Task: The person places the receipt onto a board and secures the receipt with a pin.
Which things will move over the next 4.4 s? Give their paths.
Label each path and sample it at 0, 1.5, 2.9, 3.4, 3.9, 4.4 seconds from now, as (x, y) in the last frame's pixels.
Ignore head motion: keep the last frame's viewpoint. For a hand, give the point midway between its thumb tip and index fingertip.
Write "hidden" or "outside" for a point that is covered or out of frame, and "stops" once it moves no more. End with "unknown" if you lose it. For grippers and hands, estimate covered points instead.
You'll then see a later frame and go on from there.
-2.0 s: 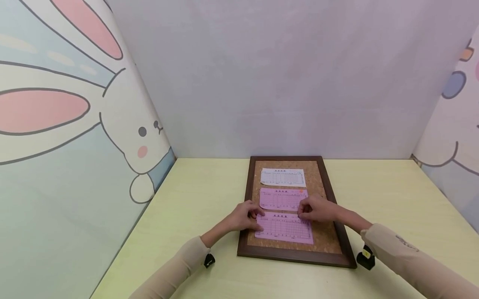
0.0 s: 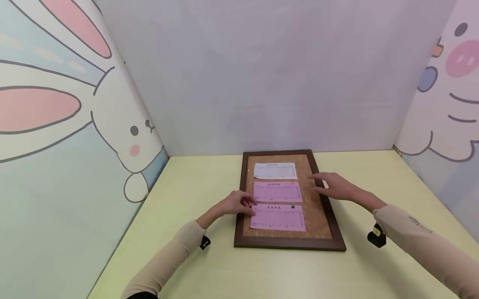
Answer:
left hand: (255, 211) (241, 192) (253, 213) stops
right hand: (312, 185) (297, 197) (295, 208) stops

